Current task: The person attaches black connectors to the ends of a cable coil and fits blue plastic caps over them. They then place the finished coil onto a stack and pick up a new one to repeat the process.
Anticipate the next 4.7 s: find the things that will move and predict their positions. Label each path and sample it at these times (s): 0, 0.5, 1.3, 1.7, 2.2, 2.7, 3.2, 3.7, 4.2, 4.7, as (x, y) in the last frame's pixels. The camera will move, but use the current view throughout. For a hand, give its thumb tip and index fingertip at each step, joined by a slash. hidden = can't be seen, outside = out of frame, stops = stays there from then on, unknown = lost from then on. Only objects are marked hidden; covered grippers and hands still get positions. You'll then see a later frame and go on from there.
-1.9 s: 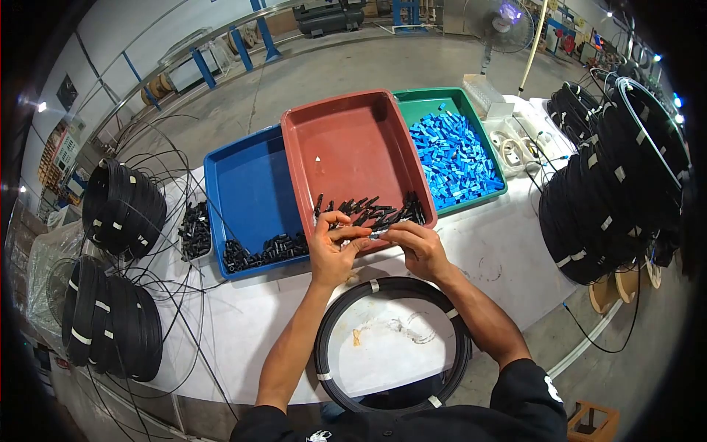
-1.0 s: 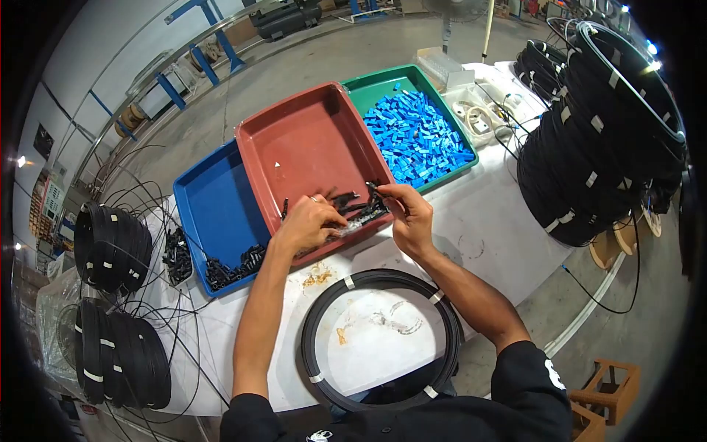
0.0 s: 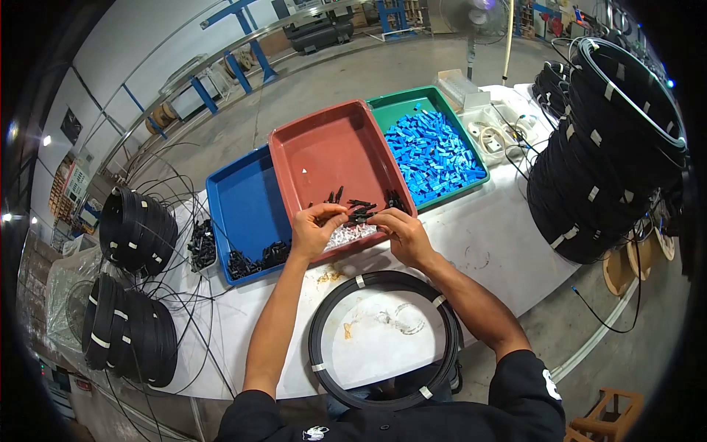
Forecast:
black connector: (362, 220) (363, 221) (367, 222) (366, 226) (361, 228) (356, 234) (357, 239) (358, 245) (365, 226) (356, 241)
small white plastic insert: (346, 217) (354, 223) (359, 223) (360, 228) (355, 230) hidden hidden hidden hidden hidden
blue plastic cap: hidden hidden hidden hidden hidden hidden hidden (414, 96) (246, 195) (291, 242)
left hand: (343, 216)/(343, 209) (350, 225)/(348, 213) (351, 222)/(348, 218) (352, 228)/(355, 221) (348, 231)/(350, 225) (383, 193)/(392, 165) (431, 139)/(438, 132) (410, 92)/(411, 79) (242, 197)/(223, 184) (280, 240)/(288, 236)
right hand: (387, 228)/(371, 220) (388, 231)/(371, 221) (386, 230)/(372, 221) (386, 230)/(372, 223) (386, 237)/(367, 225) (378, 247)/(362, 233) (381, 257)/(364, 250) (381, 250)/(362, 240) (381, 231)/(374, 223) (371, 241)/(363, 238)

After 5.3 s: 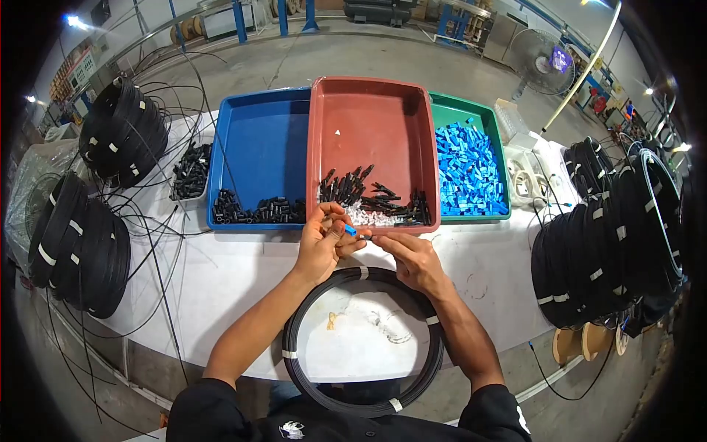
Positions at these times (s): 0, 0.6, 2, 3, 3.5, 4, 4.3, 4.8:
black cable coil: (362, 341) (362, 341) (362, 341) (362, 341) (363, 340) (363, 349) (365, 372) (399, 421)
black connector: (369, 238) (370, 240) (380, 249) hidden hidden hidden hidden hidden
blue plastic cap: (350, 230) (348, 234) (369, 247) (376, 243) (343, 248) (335, 298) (307, 297) outside
left hand: (339, 218)/(342, 210) (341, 223)/(337, 214) (362, 244)/(355, 240) (370, 248)/(372, 233) (342, 429)/(350, 402) (326, 405)/(351, 413) (366, 440)/outside outside
right hand: (395, 254)/(378, 238) (393, 261)/(372, 238) (388, 253)/(399, 233) (399, 246)/(395, 225) (372, 275)/(360, 247) (454, 394)/(454, 386) (461, 414)/(447, 401) (482, 435)/(558, 406)

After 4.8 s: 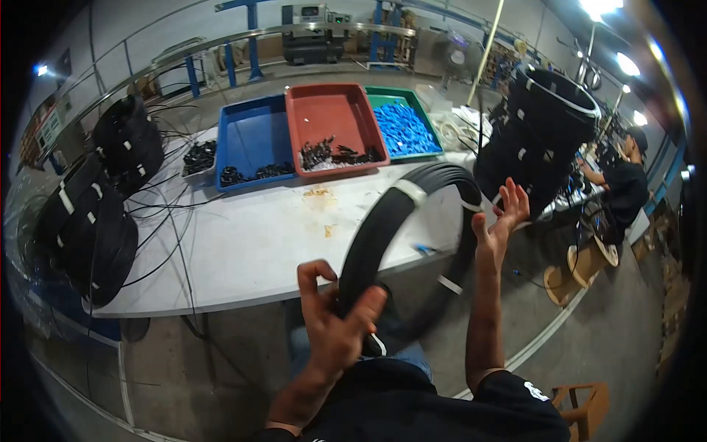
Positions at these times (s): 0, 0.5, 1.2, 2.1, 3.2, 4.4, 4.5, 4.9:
black cable coil: (407, 260) (365, 277) (353, 251) (354, 261) stops
short black connector boot: hidden hidden hidden hidden (303, 147) (309, 153) stops
left hand: (382, 288)/(333, 274) (300, 248)/(289, 250) (293, 251)/(289, 224) (240, 177)/(240, 165) (300, 151)/(292, 136) (306, 158)/(296, 142) (309, 163)/(302, 146) (298, 165)/(307, 146)
right hand: (471, 213)/(520, 186) (400, 225)/(403, 198) (361, 192)/(361, 172) (324, 177)/(325, 175) (327, 158)/(325, 155) (342, 159)/(326, 146) (338, 163)/(324, 149) (318, 163)/(314, 151)

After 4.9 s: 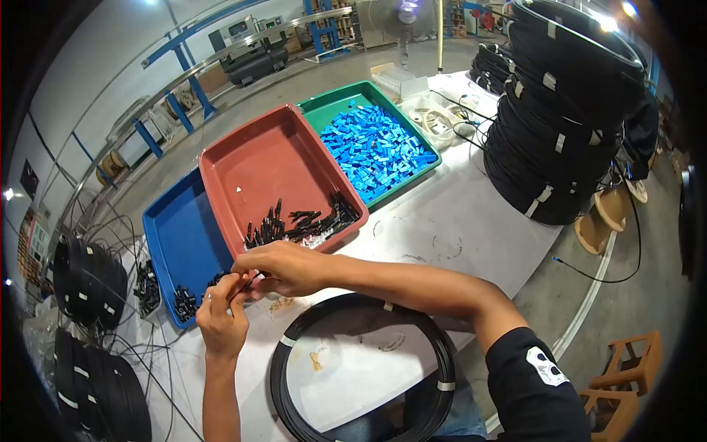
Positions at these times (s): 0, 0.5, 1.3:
short black connector boot: (245, 284) (257, 307) (270, 328)
left hand: (237, 294)/(232, 273) (235, 242)/(228, 226) (272, 214)/(279, 196)
right hand: (258, 292)/(244, 277) (267, 308)/(260, 304) (278, 326)/(274, 321)

